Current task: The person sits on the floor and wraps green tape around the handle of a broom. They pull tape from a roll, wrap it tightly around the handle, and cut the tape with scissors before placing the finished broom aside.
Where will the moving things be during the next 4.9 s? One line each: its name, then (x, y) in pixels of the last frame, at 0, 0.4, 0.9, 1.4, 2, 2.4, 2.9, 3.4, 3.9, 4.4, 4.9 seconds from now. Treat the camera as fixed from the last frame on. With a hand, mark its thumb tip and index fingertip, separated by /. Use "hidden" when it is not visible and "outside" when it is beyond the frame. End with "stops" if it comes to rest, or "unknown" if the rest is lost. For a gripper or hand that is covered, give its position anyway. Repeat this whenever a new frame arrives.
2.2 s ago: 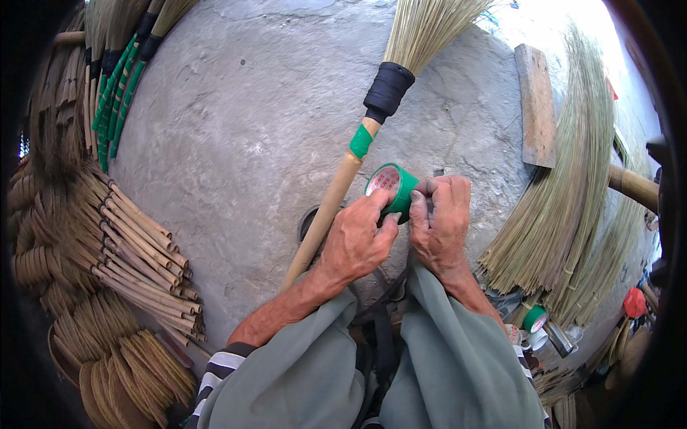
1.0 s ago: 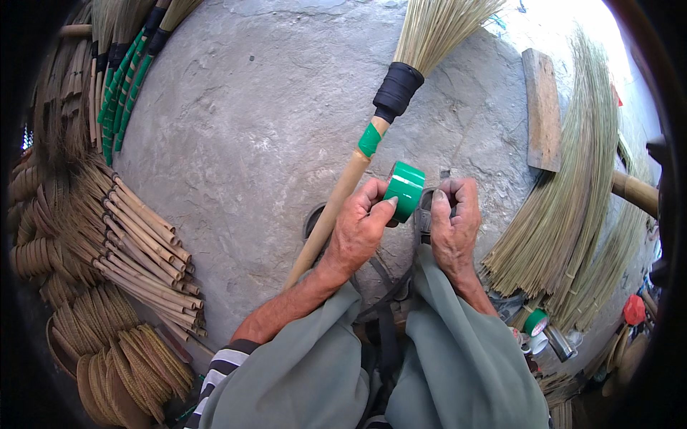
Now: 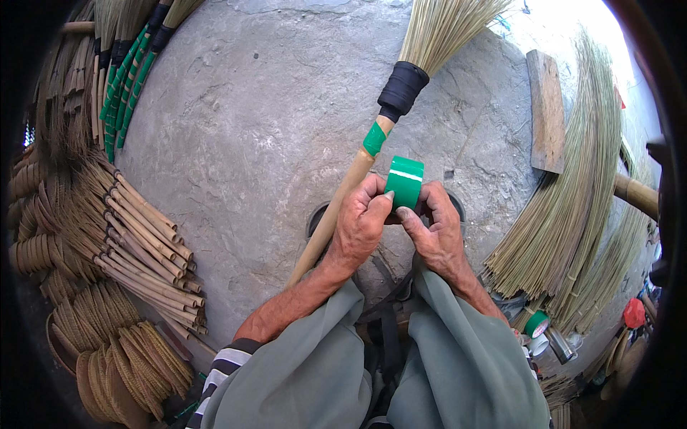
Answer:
left hand: (387, 194)/(397, 195) (388, 195)/(393, 196) (389, 191)/(391, 193) (381, 173)/(386, 192) (403, 206)/(402, 195) (404, 212)/(401, 199) (400, 214)/(399, 200) (403, 213)/(401, 197) stops
right hand: (401, 214)/(408, 197) (399, 214)/(407, 198) (395, 217)/(404, 199) (388, 219)/(397, 206) (419, 205)/(427, 186) (414, 207)/(422, 192) (413, 210)/(415, 196) (417, 207)/(422, 190) (418, 200)/(423, 191) (413, 206)/(420, 193) (420, 202)/(425, 193)

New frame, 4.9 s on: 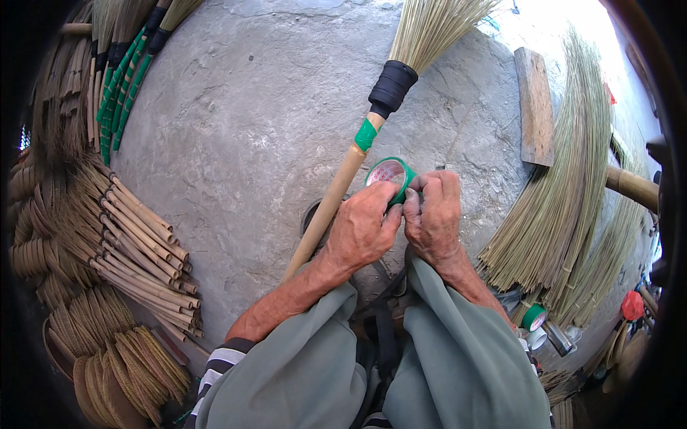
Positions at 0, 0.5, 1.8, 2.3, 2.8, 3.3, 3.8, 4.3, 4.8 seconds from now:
green tape roll: (391, 181) (393, 185) (387, 175) (384, 189) (381, 186) (384, 188) (380, 219) (371, 209) (382, 203)
left hand: (398, 210)/(398, 191) (400, 208)/(397, 193) (395, 204)/(392, 192) (389, 208)/(380, 200) (386, 211)/(381, 199) (391, 209)/(385, 199) (369, 202)/(365, 214) (343, 174)/(359, 179) (354, 185)/(352, 170)
right hand: (412, 194)/(416, 184) (418, 191)/(421, 180) (425, 175)/(432, 169) (447, 165)/(439, 163) (404, 188)/(408, 179) (418, 184)/(424, 181) (424, 196)/(427, 190) (411, 204)/(392, 197) (400, 200)/(390, 200)

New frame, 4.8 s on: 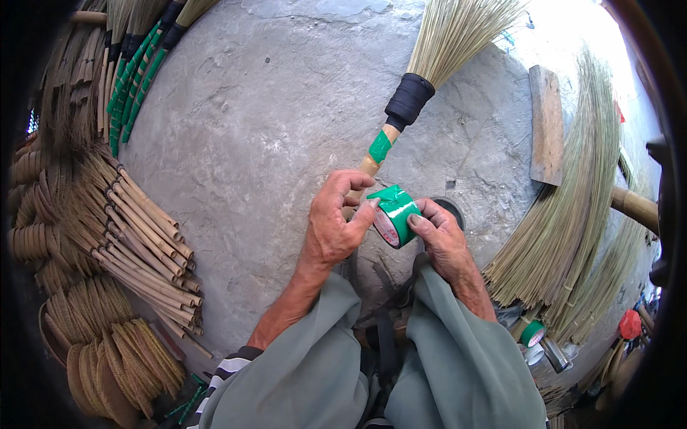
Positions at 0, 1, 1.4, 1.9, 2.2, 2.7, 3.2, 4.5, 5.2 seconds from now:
green tape roll: (394, 217) (396, 225) (398, 225) (397, 230) (399, 230) (398, 232) (399, 234) (398, 200) (400, 199)
left hand: (367, 197)/(366, 182) (370, 199)/(377, 200) (372, 197)/(376, 195) (369, 198)/(377, 204) (373, 201)/(378, 204) (376, 208)/(378, 209) (375, 205)/(379, 210) (381, 152)/(375, 146) (391, 145)/(374, 138)
right hand: (412, 215)/(401, 213) (414, 218)/(403, 218) (415, 219)/(403, 216) (412, 224)/(405, 223) (412, 224)/(406, 223) (410, 228)/(403, 230) (414, 230)/(407, 233) (401, 185)/(396, 192) (401, 184)/(396, 194)

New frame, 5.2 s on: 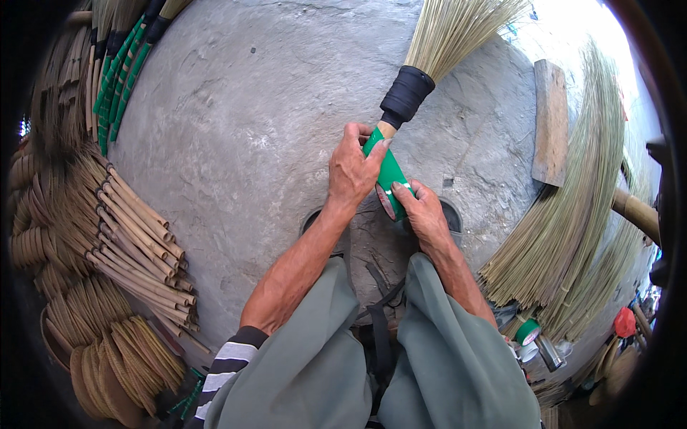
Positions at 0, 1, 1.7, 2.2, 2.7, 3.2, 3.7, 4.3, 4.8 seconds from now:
green tape roll: (394, 198) (394, 199) (394, 199) (394, 198) (393, 198) (392, 195) (389, 188) (376, 185) (372, 195)
straw broom with wooden handle: (385, 129) (385, 130) (386, 129) (386, 129) (388, 132) (382, 127) (388, 122) (380, 115) (377, 120)
left hand: (385, 141)/(367, 133) (374, 145)/(361, 142) (366, 146)/(364, 149) (384, 135)/(374, 132) (377, 136)/(385, 137) (356, 134)/(361, 125) (408, 121)/(394, 110) (404, 114)/(393, 109) (402, 115)/(389, 111)
right hand: (395, 183)/(390, 192) (396, 182)/(391, 191) (397, 182)/(391, 191) (395, 184)/(391, 192) (394, 186)/(390, 194) (394, 184)/(390, 193) (387, 182)/(393, 195) (373, 167)/(374, 184) (369, 167)/(366, 186)

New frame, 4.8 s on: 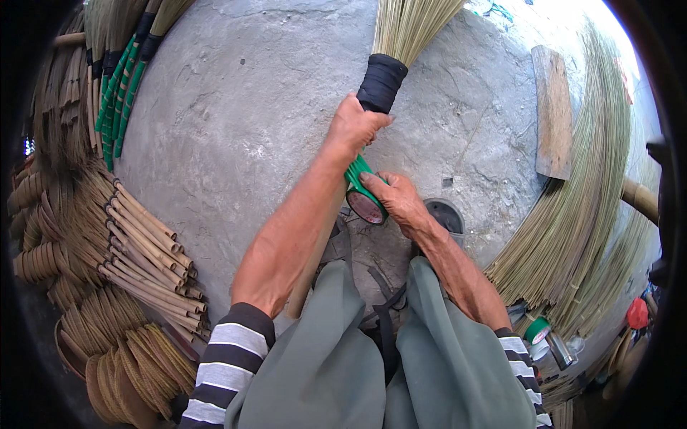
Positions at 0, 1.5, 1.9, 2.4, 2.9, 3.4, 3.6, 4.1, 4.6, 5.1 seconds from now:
green tape roll: (368, 201) (365, 206) (377, 205) (375, 212) (377, 211) (373, 216) (378, 213) (373, 215) (374, 227) (371, 244)
straw broom with wooden handle: (368, 123) (359, 124) (378, 120) (384, 125) (388, 128) (386, 130) (393, 128) (386, 123) (391, 130) (381, 96)
left hand: (394, 116)/(380, 113) (387, 112)/(362, 109) (410, 107)/(387, 108) (411, 105)/(397, 118) (414, 104)/(405, 118) (415, 112)/(399, 116) (411, 97)/(407, 113) (412, 109)/(395, 117) (412, 104)/(407, 120) (391, 59)/(398, 84)
right hand: (363, 172)/(362, 191) (359, 181)/(358, 198) (370, 181)/(378, 202) (371, 183)/(369, 200) (372, 184)/(373, 202) (367, 188)/(366, 204) (369, 186)/(368, 203) (362, 192)/(364, 206) (367, 190)/(365, 208) (362, 226)/(370, 240)

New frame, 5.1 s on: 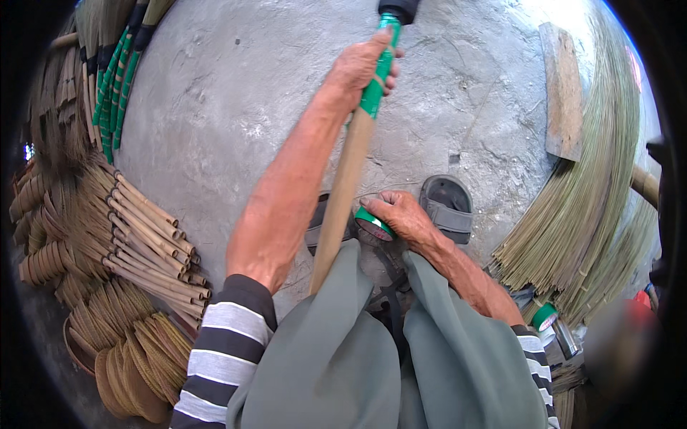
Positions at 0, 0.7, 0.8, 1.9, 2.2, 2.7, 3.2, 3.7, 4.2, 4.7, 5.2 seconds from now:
green tape roll: (375, 223) (440, 183) (443, 185) (448, 181) (457, 191) (421, 180) (411, 179) (420, 192) (411, 208) (362, 181) (395, 189)
straw broom with wooden handle: (382, 66) (378, 68) (378, 71) (394, 79) (415, 82) stops
left hand: (391, 30)/(400, 56) (378, 130)/(364, 130) (377, 136)/(358, 133) (377, 109)/(372, 81) (409, 155)/(424, 142) (411, 181)/(418, 185) (406, 169)/(403, 186) (423, 190)/(408, 194) (394, 179)/(394, 191) (322, 150)/(332, 180) (363, 152)/(365, 186)
right hand: (365, 204)/(374, 220) (493, 140)/(464, 181) (497, 141)/(468, 182) (492, 142)/(468, 173) (511, 143)/(475, 186) (469, 166)/(470, 155) (419, 195)/(432, 170) (441, 175)/(449, 172) (450, 188)/(416, 172) (474, 244)/(474, 246) (416, 325)/(414, 329)

